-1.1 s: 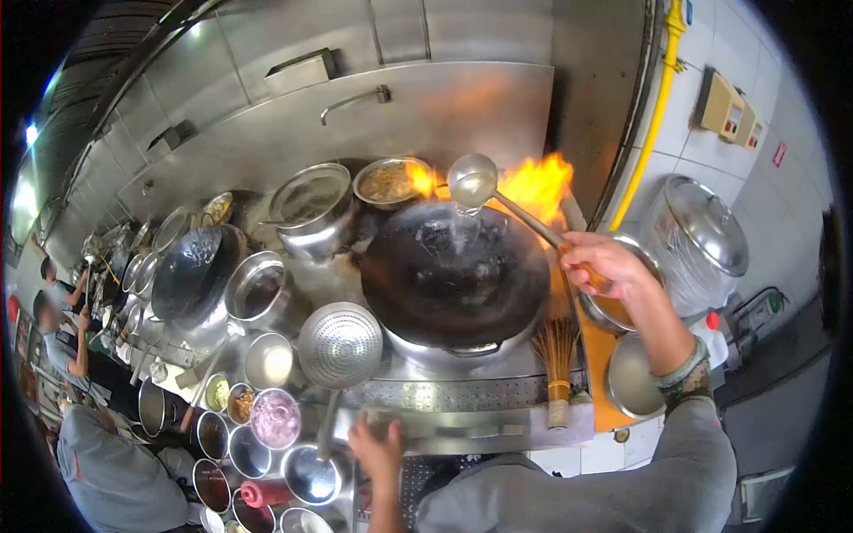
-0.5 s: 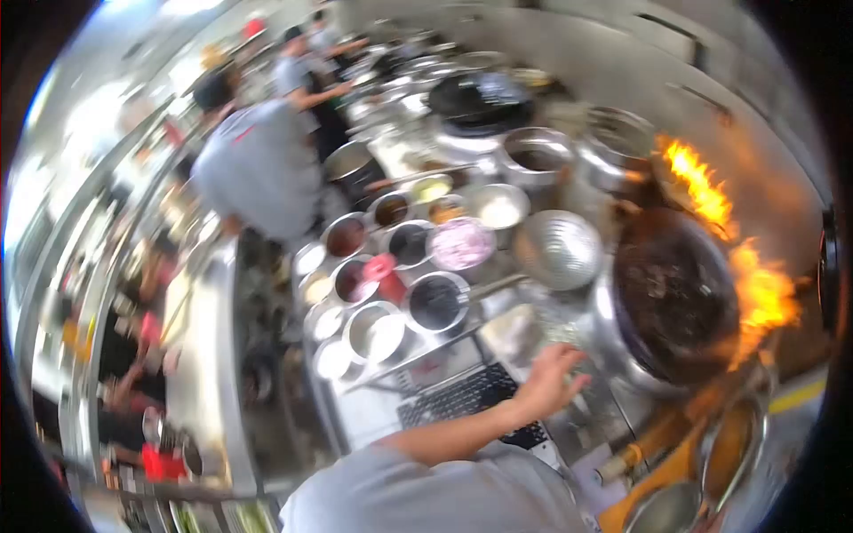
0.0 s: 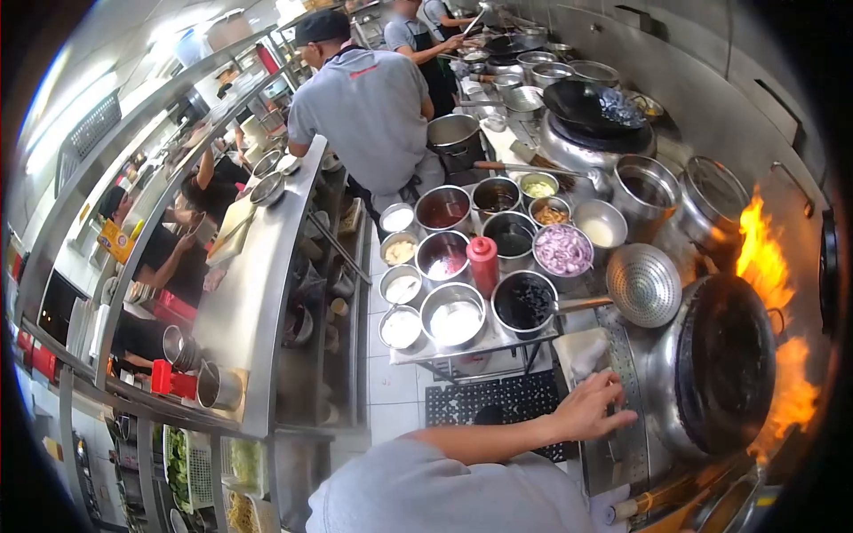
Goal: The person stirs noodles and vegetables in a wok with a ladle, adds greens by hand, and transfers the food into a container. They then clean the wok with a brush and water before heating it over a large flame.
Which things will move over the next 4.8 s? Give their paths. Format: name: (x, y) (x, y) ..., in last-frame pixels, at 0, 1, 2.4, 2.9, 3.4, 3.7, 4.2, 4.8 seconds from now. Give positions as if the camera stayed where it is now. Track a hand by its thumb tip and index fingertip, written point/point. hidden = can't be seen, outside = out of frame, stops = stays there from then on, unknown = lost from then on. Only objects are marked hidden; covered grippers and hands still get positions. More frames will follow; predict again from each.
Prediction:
bamboo wok brush: (662, 497) hidden (737, 316) (737, 357) (725, 349) (755, 364) (751, 337) hidden
left hand: (622, 409)/(618, 402) (551, 424)/(547, 422) (560, 404)/(566, 395) (580, 410)/(593, 394) (695, 444)/(708, 425) (697, 439)/(695, 428) (695, 447)/(689, 429) (701, 430)/(696, 413)
right hand: (659, 530)/(667, 530) (750, 441)/(761, 426) (729, 351)/(741, 344) (739, 392)/(746, 379) (733, 384)/(738, 373) (753, 388)/(758, 387) (739, 373)/(750, 364) unknown

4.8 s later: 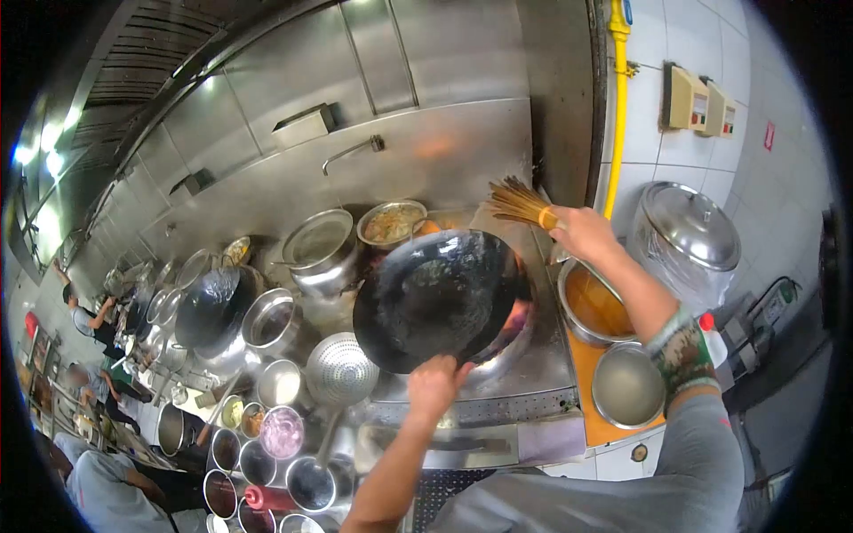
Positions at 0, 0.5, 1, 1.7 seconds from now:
bamboo wok brush: (529, 208) (568, 370) (537, 392) (533, 405)
large black wok: (437, 301) (415, 257) (399, 258) (445, 304)
left hand: (471, 367)/(451, 372) (376, 269)/(358, 278) (366, 279)/(356, 295) (486, 371)/(473, 359)
right hand: (556, 234)/(553, 212) (599, 407)/(601, 388) (547, 425)/(555, 399) (447, 502)/(432, 489)

